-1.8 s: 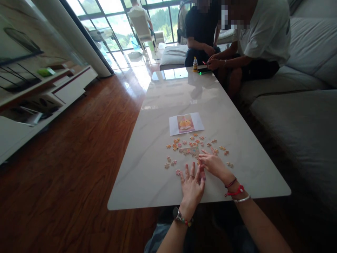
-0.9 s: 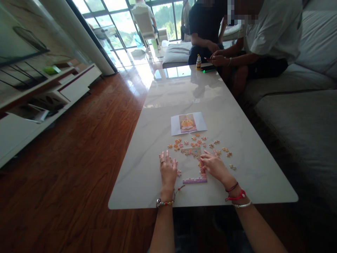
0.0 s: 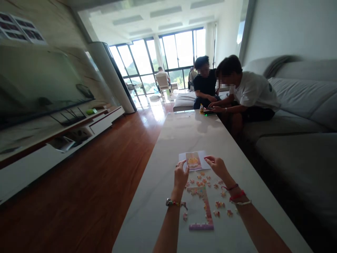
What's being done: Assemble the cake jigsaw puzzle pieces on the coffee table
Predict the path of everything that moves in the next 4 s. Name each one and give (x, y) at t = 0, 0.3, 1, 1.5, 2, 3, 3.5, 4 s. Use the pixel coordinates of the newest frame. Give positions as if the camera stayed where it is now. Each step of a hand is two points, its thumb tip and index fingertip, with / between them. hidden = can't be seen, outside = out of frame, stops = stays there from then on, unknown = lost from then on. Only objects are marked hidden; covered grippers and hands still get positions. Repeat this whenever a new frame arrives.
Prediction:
beige patterned puzzle piece: (185, 162) (184, 161) (188, 183) (188, 189) (185, 168) (194, 184) (192, 188) (185, 191)
left hand: (188, 166)/(187, 161) (187, 165)/(186, 159) (189, 190)/(190, 184) (191, 195)/(191, 188) (187, 173)/(187, 168) (196, 190)/(196, 186) (192, 192)/(193, 189) (186, 194)/(186, 191)
right hand: (206, 160)/(203, 160) (207, 161)/(204, 161) (211, 181)/(209, 181) (210, 188)/(208, 188) (198, 166)/(196, 167) (229, 190)/(228, 190) (227, 205)/(224, 204) (228, 200)/(227, 200)

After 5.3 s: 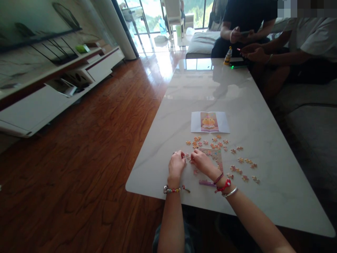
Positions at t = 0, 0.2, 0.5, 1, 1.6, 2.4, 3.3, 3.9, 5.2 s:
beige patterned puzzle piece: (192, 160) (193, 160) (199, 160) (202, 163) (204, 161) (189, 160) (205, 158) hidden (187, 156)
beige patterned puzzle piece: hidden hidden hidden hidden (200, 161) (185, 162) (195, 157) (197, 150) (180, 155)
left hand: (184, 160)/(185, 158) (185, 164)/(185, 161) (186, 164)/(187, 162) (182, 161)/(185, 159) (202, 162)/(203, 162) (184, 164)/(183, 162) (192, 157)/(194, 156) (197, 152)/(198, 153) (176, 153)/(178, 153)
right hand: (193, 161)/(192, 161) (196, 161)/(192, 160) (201, 161)/(199, 160) (205, 165)/(205, 163) (205, 164)/(204, 162) (191, 162)/(189, 164) (207, 159)/(203, 158) (209, 163)/(204, 160) (208, 148)/(204, 146)

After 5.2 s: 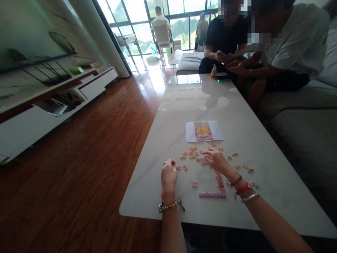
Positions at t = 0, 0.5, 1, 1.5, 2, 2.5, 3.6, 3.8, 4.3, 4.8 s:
pink puzzle piece: (195, 184) (195, 184) (195, 184) (195, 184) (195, 184) (196, 178) (209, 172) (207, 174) (202, 173) (201, 145)
pink and orange puzzle piece: hidden hidden hidden (193, 151) (222, 156) (238, 160) (211, 167) (211, 172) (210, 169) (205, 145)
pale pink puzzle piece: hidden (196, 150) (182, 155) stops
left hand: (174, 166)/(176, 165) (172, 165)/(173, 164) (178, 168)/(178, 166) (178, 166)/(178, 164) (183, 165)/(184, 162) (195, 182)/(197, 176) (211, 173)/(211, 172) (208, 174)/(208, 172) (203, 175)/(202, 173) (201, 147)/(200, 146)
right hand: (205, 157)/(201, 156) (198, 150)/(195, 151) (185, 156)/(182, 154) (194, 150)/(191, 150) (226, 158)/(223, 157) (239, 164)/(236, 160) (213, 172)/(210, 166) (211, 174)/(210, 169) (210, 173)/(207, 166) (206, 146)/(204, 146)

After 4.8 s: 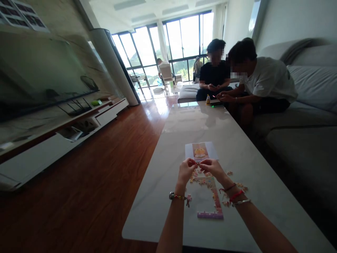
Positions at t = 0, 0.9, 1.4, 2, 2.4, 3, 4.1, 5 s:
pink puzzle piece: (196, 164) (198, 168) (197, 168) (199, 166) (198, 167) (198, 170) (199, 194) hidden
pink and orange puzzle piece: (199, 164) (200, 169) (200, 168) (201, 166) (201, 167) (200, 170) (202, 193) (201, 181)
left hand: (197, 166)/(196, 165) (198, 169)/(198, 167) (197, 169)/(196, 168) (200, 167)/(199, 167) (199, 167)/(200, 166) (199, 170)/(197, 169) (199, 197)/(200, 190) (189, 199)/(189, 195)
right hand: (199, 165)/(199, 165) (201, 169)/(201, 169) (201, 168)/(201, 169) (200, 166)/(201, 167) (202, 170)/(201, 167) (201, 172)/(200, 169) (204, 194)/(203, 192) (203, 182)/(202, 181)

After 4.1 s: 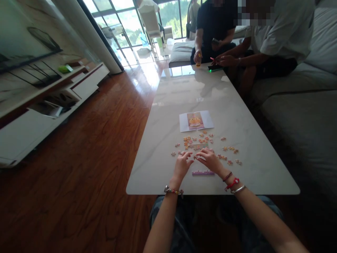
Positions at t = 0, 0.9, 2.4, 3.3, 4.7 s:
pink puzzle piece: (192, 158) hidden (191, 163) stops
pink and orange puzzle piece: (195, 157) (194, 148) (196, 162) (194, 162) (194, 164)
left hand: (192, 160)/(193, 155) (183, 163)/(183, 160) (190, 165)/(192, 161) (191, 166)/(191, 164) (190, 165)/(191, 166)
right hand: (197, 158)/(196, 157) (197, 148)/(195, 147) (198, 163)/(198, 162) (195, 164)/(195, 164) (197, 165)/(198, 166)

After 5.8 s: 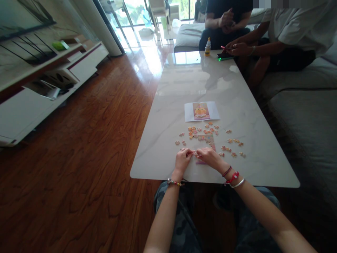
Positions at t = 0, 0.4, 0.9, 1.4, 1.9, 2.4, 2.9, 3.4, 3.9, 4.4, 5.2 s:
left hand: (192, 154)/(193, 155) (192, 154)/(193, 155) (194, 155)/(193, 154) (193, 154)/(190, 149) (193, 155)/(192, 152) (193, 154)/(191, 152) (193, 153)/(190, 151) (191, 154)/(191, 152) (191, 153)/(194, 151) (189, 148)/(190, 143) (197, 137)/(195, 138)
right hand: (198, 157)/(199, 156) (199, 154)/(200, 155) (197, 151)/(197, 152) (193, 150)/(193, 152) (197, 151)/(193, 153) (194, 150)/(193, 150) (191, 151)/(190, 150) (199, 148)/(199, 148) (201, 151)/(199, 150) (201, 140)/(199, 140) (198, 138)/(196, 134)

